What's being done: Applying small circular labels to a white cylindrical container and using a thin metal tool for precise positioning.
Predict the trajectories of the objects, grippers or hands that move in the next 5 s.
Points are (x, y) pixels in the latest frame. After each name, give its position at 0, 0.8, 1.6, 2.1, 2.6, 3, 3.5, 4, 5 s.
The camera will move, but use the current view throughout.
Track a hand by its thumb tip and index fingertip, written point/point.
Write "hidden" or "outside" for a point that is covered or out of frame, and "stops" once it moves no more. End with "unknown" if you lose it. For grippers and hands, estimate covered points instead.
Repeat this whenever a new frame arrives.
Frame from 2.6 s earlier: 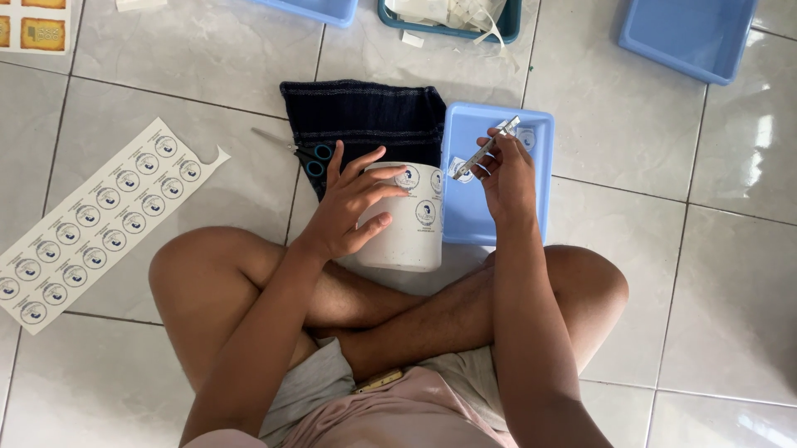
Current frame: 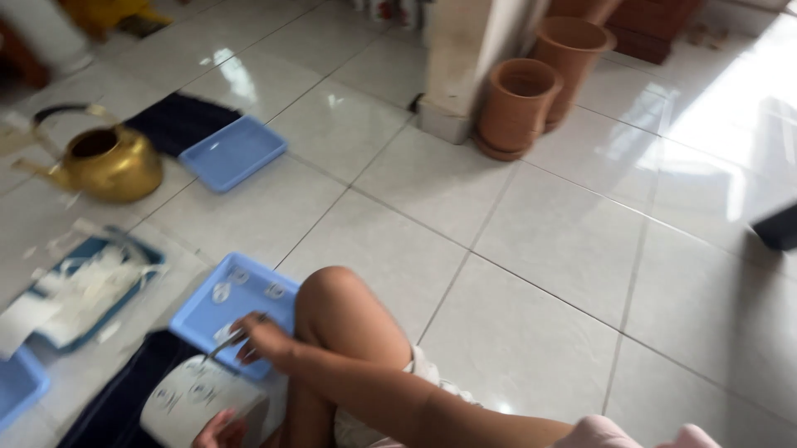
thin metal tool: (232, 340) (195, 325) (200, 298) (204, 294) (206, 298) (215, 307) (219, 317) (200, 333) (209, 316)
left hand: (223, 411)/(233, 407) (194, 442)/(224, 426) (170, 385)/(164, 374) (174, 383)/(170, 371) (140, 408)/(137, 392) (244, 419)/(250, 400) (253, 427)/(251, 402) (247, 430)/(221, 412) (234, 438)/(226, 412)
right hand: (244, 316)/(231, 331) (225, 303)/(213, 312) (228, 284)/(216, 294) (229, 282)/(215, 294) (228, 287)/(215, 300) (232, 294)/(220, 301) (231, 306)/(232, 307) (215, 324)/(210, 322) (235, 302)/(226, 304)

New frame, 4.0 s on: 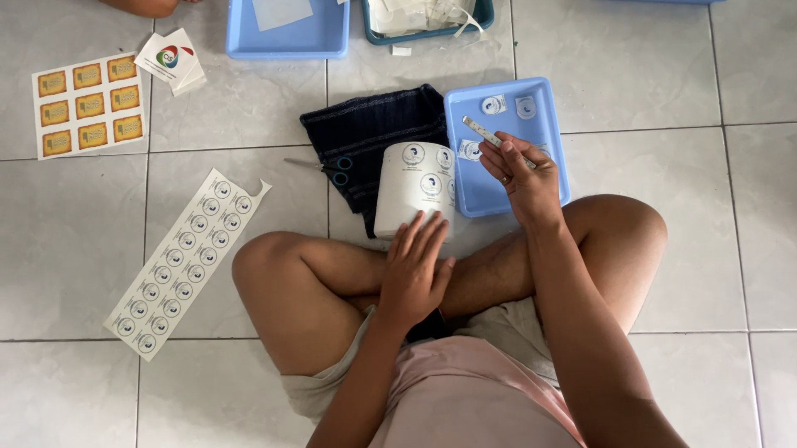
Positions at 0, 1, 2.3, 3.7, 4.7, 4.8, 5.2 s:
white cylindrical container: (416, 190) (415, 193) (389, 188) (394, 185) stops
thin metal tool: (498, 143) (508, 132) (478, 170) (409, 132) stops
left hand: (453, 257)/(449, 222) (434, 245)/(448, 223) (411, 235)/(399, 209) (423, 232)/(421, 207) (434, 232)/(432, 207) stops
right hand: (505, 143)/(499, 134) (528, 136)/(515, 128) (506, 146)/(472, 164) (491, 200)/(476, 207) (437, 151)/(433, 134) (458, 140)/(452, 136) (494, 138)/(463, 168)

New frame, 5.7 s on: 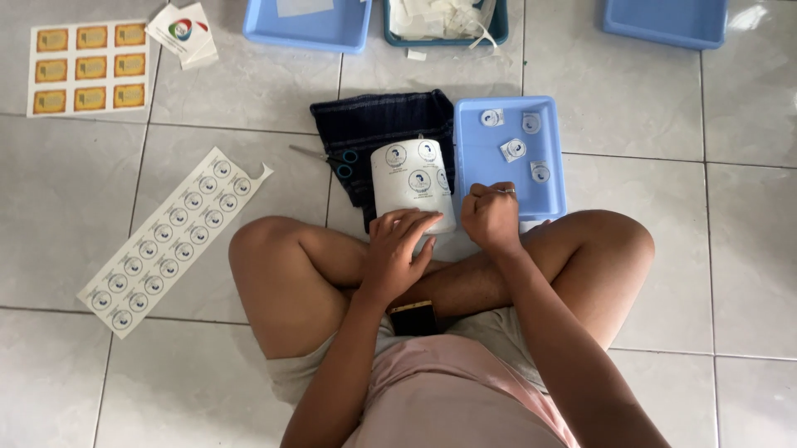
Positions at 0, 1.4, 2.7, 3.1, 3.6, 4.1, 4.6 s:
white cylindrical container: (413, 185) (423, 181) (406, 162) (406, 162) (408, 162) (411, 170) (407, 171)
left hand: (434, 237)/(442, 214) (492, 341)/(519, 314) (404, 185)/(402, 168) (403, 184)/(406, 167) (405, 184)/(412, 169) (412, 203)/(405, 170) (421, 203)/(418, 181)
right hand: (480, 196)/(475, 216) (429, 293)/(432, 280) (428, 236)/(422, 208) (429, 234)/(422, 207) (429, 234)/(422, 207) (442, 221)/(435, 201) (427, 217)/(421, 181)

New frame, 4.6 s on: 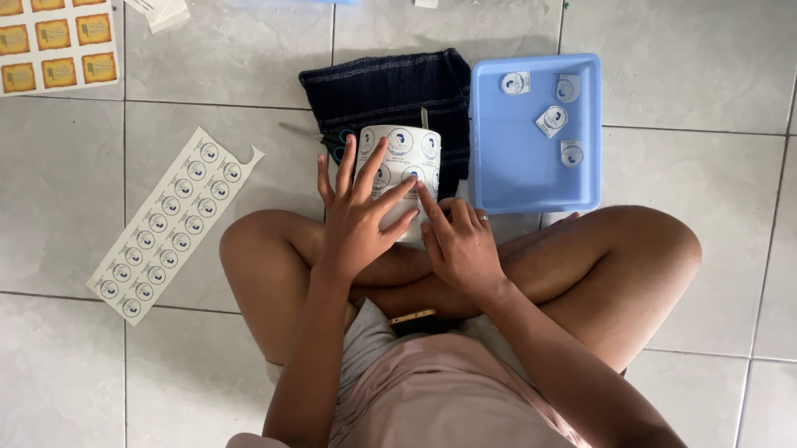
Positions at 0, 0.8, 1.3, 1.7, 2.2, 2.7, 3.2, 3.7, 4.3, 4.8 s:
white cylindrical container: (398, 182) (397, 185) (396, 186) (396, 187) (387, 195) (396, 204) (397, 205) (410, 196) (416, 182) (420, 173)
left hand: (420, 208)/(416, 184) (419, 209)/(413, 184) (420, 210)/(413, 184) (417, 211)/(410, 186) (402, 247)/(366, 180) (424, 250)/(389, 186) (432, 248)/(390, 180) (398, 154)/(403, 141) (418, 161)/(418, 143) (422, 163)/(422, 144)
right hand: (428, 222)/(420, 183) (438, 221)/(424, 179) (422, 227)/(420, 184) (422, 228)/(428, 184) (426, 234)/(442, 186) (411, 250)/(412, 205) (437, 231)/(455, 179) (497, 186)/(509, 166) (485, 170)/(490, 153) (482, 163)/(487, 148)

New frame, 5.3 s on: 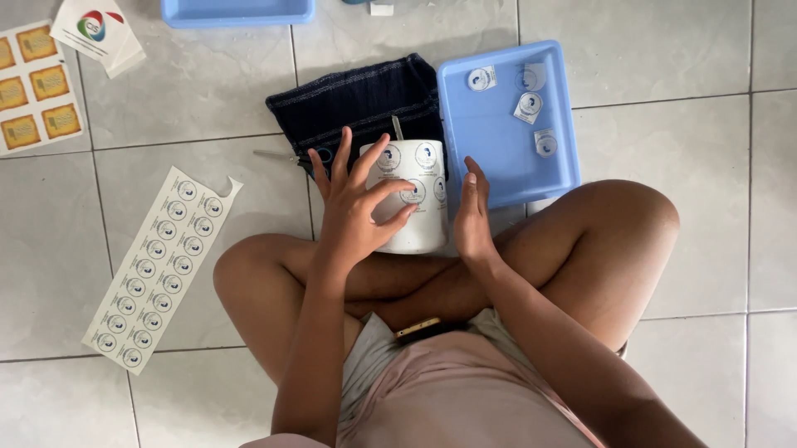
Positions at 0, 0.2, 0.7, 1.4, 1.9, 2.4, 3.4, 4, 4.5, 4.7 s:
left hand: (415, 204)/(410, 190) (415, 205)/(413, 190) (410, 208)/(409, 186) (422, 263)/(405, 202) (422, 264)/(410, 211) (349, 203)/(333, 171) (326, 172)/(324, 147) (318, 167)/(321, 147) stops
right hand: (470, 174)/(471, 154) (470, 181)/(471, 159) (473, 192)/(471, 168) (469, 192)/(470, 174) (448, 195)/(471, 173) (479, 206)/(462, 218) (508, 134)/(517, 118) (540, 130)/(540, 124) (521, 128)/(528, 126) (536, 116)/(544, 109)

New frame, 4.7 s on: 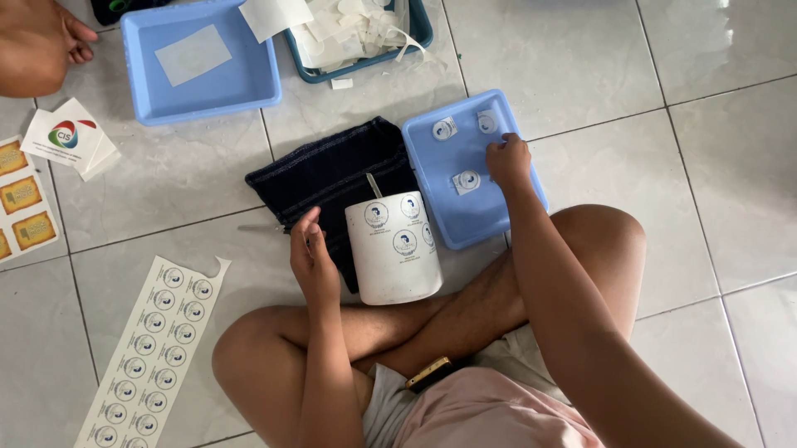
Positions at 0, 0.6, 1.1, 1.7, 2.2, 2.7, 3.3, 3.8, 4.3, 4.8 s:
small circular logo label: (487, 122) (482, 113) (469, 120) (464, 119) (457, 128) (443, 132) (443, 132) (431, 138) (426, 134) (426, 133)
left hand: (312, 225)/(316, 208) (316, 218)/(322, 203) (318, 215)/(326, 202) (319, 215)/(328, 203) stops
right hand: (498, 146)/(503, 139) (498, 118)/(485, 128) (485, 124)/(484, 126) (465, 129)/(478, 119) (450, 134)/(471, 129) (464, 121)/(475, 127) (454, 126)/(453, 144) (446, 137)/(442, 155) (439, 141)/(441, 154) (436, 144)/(441, 155)

